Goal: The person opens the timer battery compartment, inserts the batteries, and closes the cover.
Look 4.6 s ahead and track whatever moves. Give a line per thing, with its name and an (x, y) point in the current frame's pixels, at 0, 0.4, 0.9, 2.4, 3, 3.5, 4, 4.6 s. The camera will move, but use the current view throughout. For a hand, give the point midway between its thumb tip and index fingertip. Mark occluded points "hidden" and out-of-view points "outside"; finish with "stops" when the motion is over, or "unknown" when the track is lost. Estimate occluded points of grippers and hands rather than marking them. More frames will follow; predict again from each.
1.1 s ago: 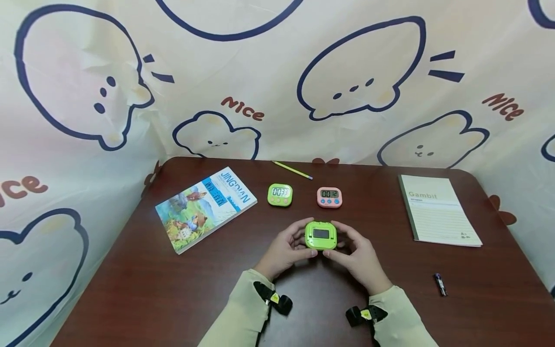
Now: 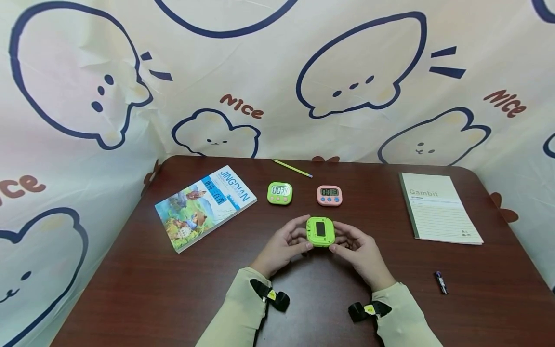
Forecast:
green digital timer: (320, 231) (319, 231) (321, 235) (320, 246) (319, 247) (317, 244) stops
green battery cover: hidden hidden (323, 224) (320, 235) (319, 232) (333, 226) (360, 246) (367, 254)
right hand: (325, 234) (329, 232) (328, 229) (319, 235) (319, 234) (335, 228) (361, 243) (367, 253)

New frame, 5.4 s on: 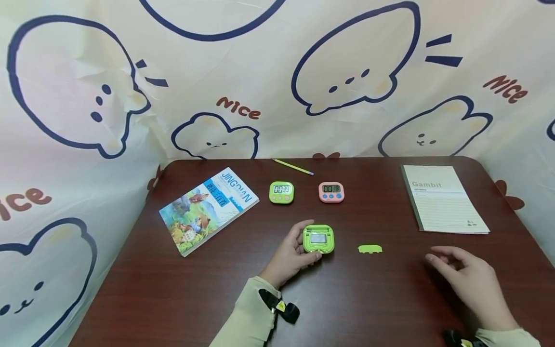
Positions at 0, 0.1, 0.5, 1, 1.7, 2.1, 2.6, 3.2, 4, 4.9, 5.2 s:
green battery cover: (370, 249) (370, 249) (370, 249) (370, 249) (370, 249) (370, 249) (370, 249) (370, 249) (370, 249) (369, 247) (363, 240)
small black battery: (447, 275) (447, 275) (444, 270) (426, 261) (354, 238) (325, 233) stops
right hand: (424, 252) (433, 255) (439, 266) (420, 263) (352, 239) (327, 235) (328, 232) (327, 231) (348, 231) (368, 248) (365, 242)

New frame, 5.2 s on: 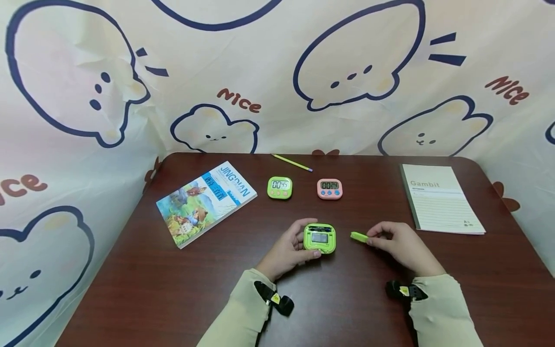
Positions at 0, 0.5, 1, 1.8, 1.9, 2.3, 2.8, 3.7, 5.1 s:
green battery cover: (360, 237) (335, 225) (322, 224) (322, 228) (322, 227) (323, 226) (325, 227) (323, 223) hidden
right hand: (362, 239) (337, 226) (324, 225) (323, 225) (324, 226) (324, 223) (316, 237) stops

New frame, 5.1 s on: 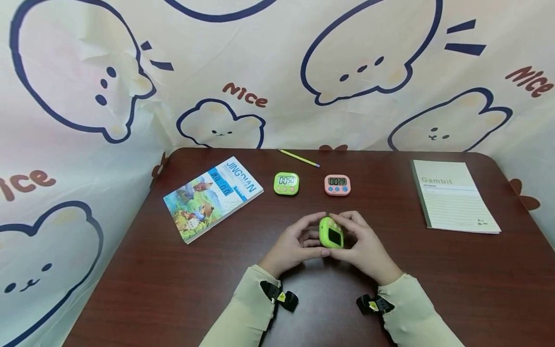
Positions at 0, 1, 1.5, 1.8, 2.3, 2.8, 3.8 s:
green digital timer: (331, 233) (327, 224) (326, 222) (327, 225) (325, 219) (328, 222) (370, 206)
left hand: (322, 231) (308, 221) (308, 223) (313, 225) (306, 223) (311, 223) (354, 209)
right hand: (321, 232) (334, 223) (333, 222) (327, 227) (335, 221) (330, 224) (374, 209)

